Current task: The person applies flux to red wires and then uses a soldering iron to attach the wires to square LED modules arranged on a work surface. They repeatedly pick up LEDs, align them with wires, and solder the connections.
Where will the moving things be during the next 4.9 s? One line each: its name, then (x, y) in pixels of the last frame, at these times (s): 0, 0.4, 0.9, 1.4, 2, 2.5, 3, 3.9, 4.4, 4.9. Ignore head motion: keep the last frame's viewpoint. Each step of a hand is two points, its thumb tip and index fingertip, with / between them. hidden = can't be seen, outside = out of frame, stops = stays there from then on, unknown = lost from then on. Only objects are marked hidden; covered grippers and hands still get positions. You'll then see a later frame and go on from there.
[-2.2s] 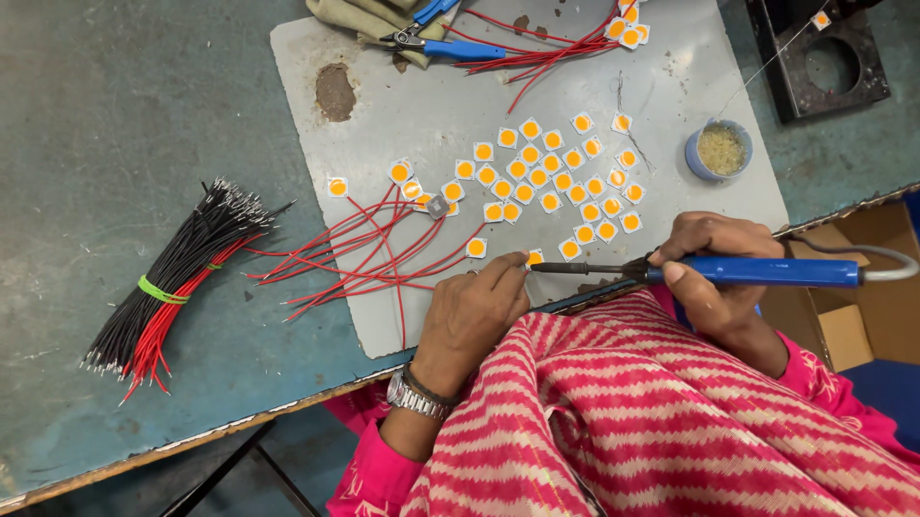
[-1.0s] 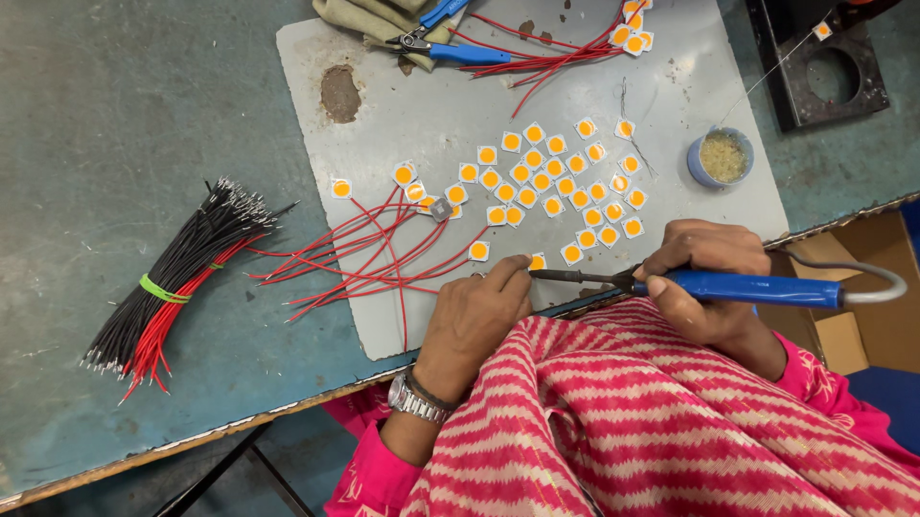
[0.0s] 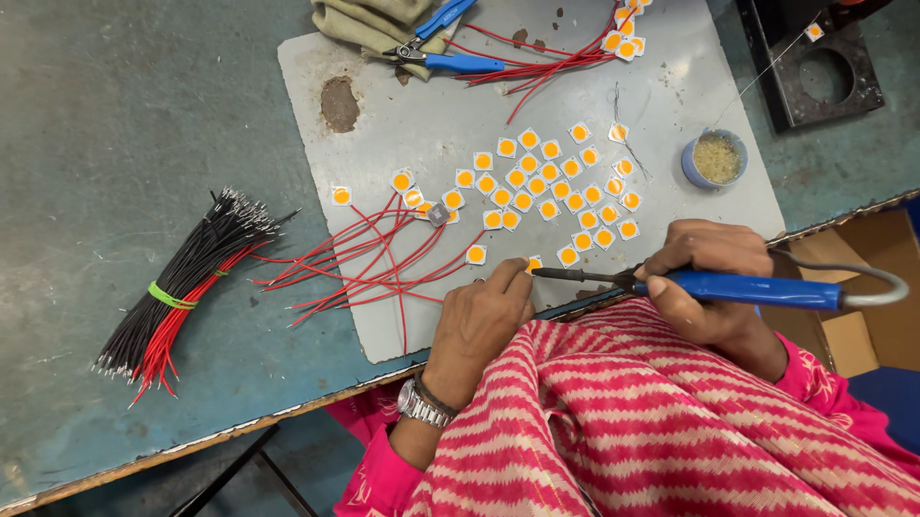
blue soldering iron: (712, 286) (724, 282) (730, 241) (703, 240) (733, 251) (763, 264) (813, 281) outside outside outside
bundle of black and red wires with green band: (183, 289) (183, 289) (183, 289) (183, 289) (183, 289) (183, 289) (183, 289) (183, 289) (194, 278) (198, 255)
bunch of LED modules with red leads: (379, 247) (379, 247) (379, 247) (396, 232) (404, 237) (398, 203) outside (568, 24) stops
square LED module with red wire: (533, 264) (533, 265) (474, 252) (475, 252) (451, 238) hidden hidden hidden hidden hidden
left hand: (521, 297)/(518, 285) (520, 296)/(517, 288) (486, 270)/(475, 265) (417, 237)/(362, 208) (375, 264)/(376, 269) (366, 228)/(373, 229) (493, 23)/(463, 34) (244, 209)/(159, 169) (226, 294)/(138, 259) (230, 239)/(180, 215)
right hand: (651, 276)/(653, 269) (671, 272)/(669, 266) (714, 240)/(707, 245) (707, 244)/(702, 245) (729, 245)/(721, 255) (755, 261)/(745, 266) (806, 270)/(795, 266) outside unknown

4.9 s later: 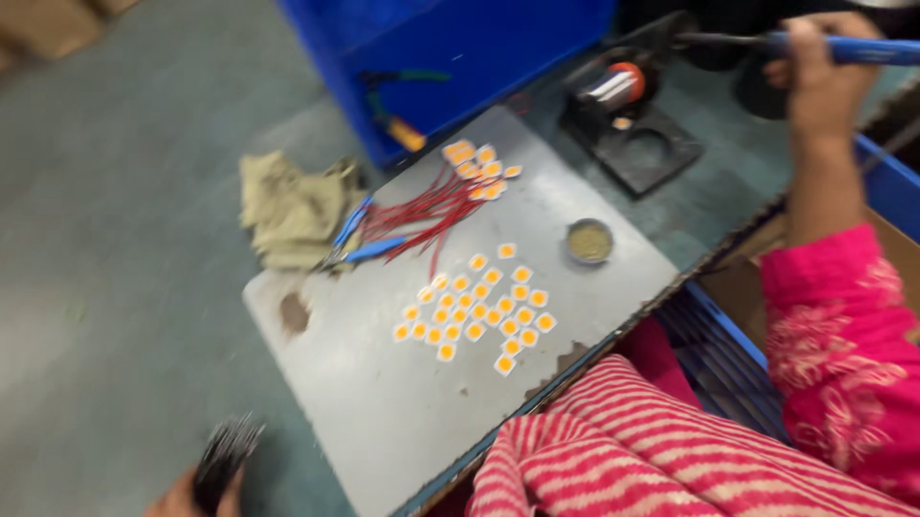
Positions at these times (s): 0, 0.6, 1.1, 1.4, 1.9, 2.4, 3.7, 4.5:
bundle of black and red wires with green band: (218, 471) (383, 456) (419, 426) (412, 439) (417, 437) (404, 438) (391, 467) (400, 467)
small bunch of red wires: hidden hidden (431, 430) (429, 444) (438, 444) (432, 407) (429, 428) (433, 417)
left hand: (243, 447)/(201, 441) (355, 435)/(367, 420) (388, 412)/(416, 388) (390, 427)/(411, 401) (416, 444)/(414, 415) (442, 438)/(389, 414) (400, 432)/(398, 423) (422, 430)/(407, 418)
right hand: (804, 16)/(791, 27) (702, 98)/(703, 87) (467, 396)/(458, 381) (427, 410)/(419, 400) (426, 433)/(421, 406) (433, 421)/(431, 419) (427, 411)/(416, 415) (431, 413)/(415, 415)

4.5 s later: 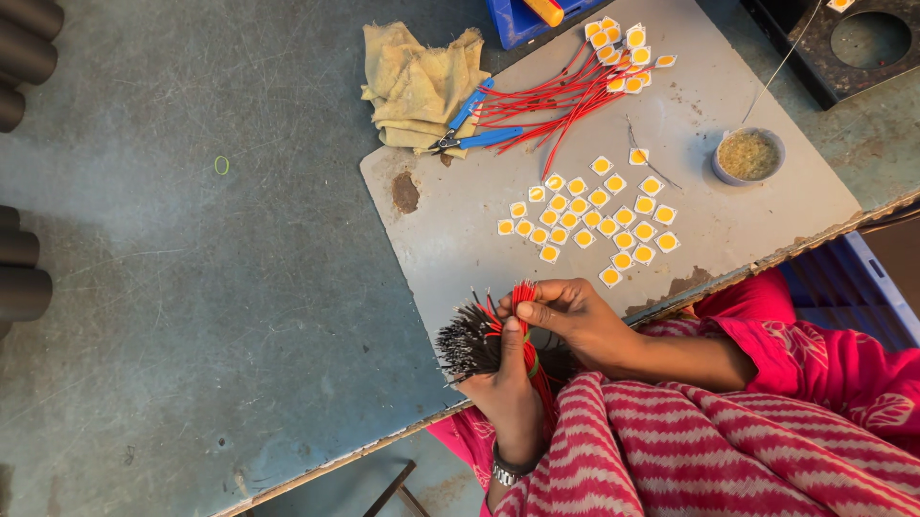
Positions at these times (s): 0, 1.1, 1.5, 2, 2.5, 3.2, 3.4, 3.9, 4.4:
bundle of black and red wires with green band: (486, 349) (369, 372) (313, 330) stops
small bunch of red wires: (523, 313) (677, 133) (537, 272) (528, 225) (559, 268) (576, 275) (577, 265) (562, 300) (469, 322)
left hand: (512, 321)/(499, 309) (369, 374)/(345, 359) (497, 295)/(481, 278) (531, 249)/(535, 239) (556, 292)/(562, 273) (579, 294)/(577, 268) (574, 291)/(580, 271) (563, 305)/(567, 285) (465, 339)/(477, 325)
right hand: (523, 308)/(505, 308) (763, 26)/(736, 42) (562, 209)/(541, 216) (552, 221)/(518, 185) (568, 278)/(553, 217) (576, 278)/(562, 249) (573, 280)/(561, 229) (568, 285)/(548, 267) (502, 156)/(457, 101)

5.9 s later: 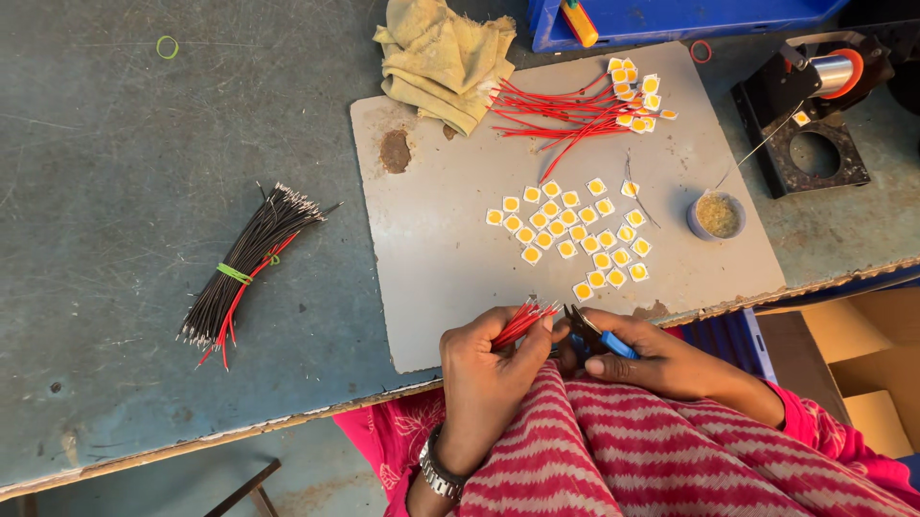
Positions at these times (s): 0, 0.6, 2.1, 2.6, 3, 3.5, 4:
small bunch of red wires: (517, 326) (523, 330) (522, 332) (459, 371) (401, 402) (421, 391) (426, 391)
blue-handled wire cutters: (601, 336) (600, 338) (601, 341) (544, 356) (487, 368) (499, 365) (500, 364)
left hand: (542, 325)/(542, 318) (542, 332)/(551, 318) (546, 331)/(554, 317) (483, 365)/(491, 358) (418, 388)/(417, 367) (439, 381)/(438, 356) (444, 375)/(443, 358)
right hand: (585, 371)/(554, 345) (586, 370)/(557, 345) (579, 370)/(558, 346) (526, 390)/(521, 367) (481, 418)/(459, 378) (492, 409)/(481, 378) (493, 410)/(476, 375)

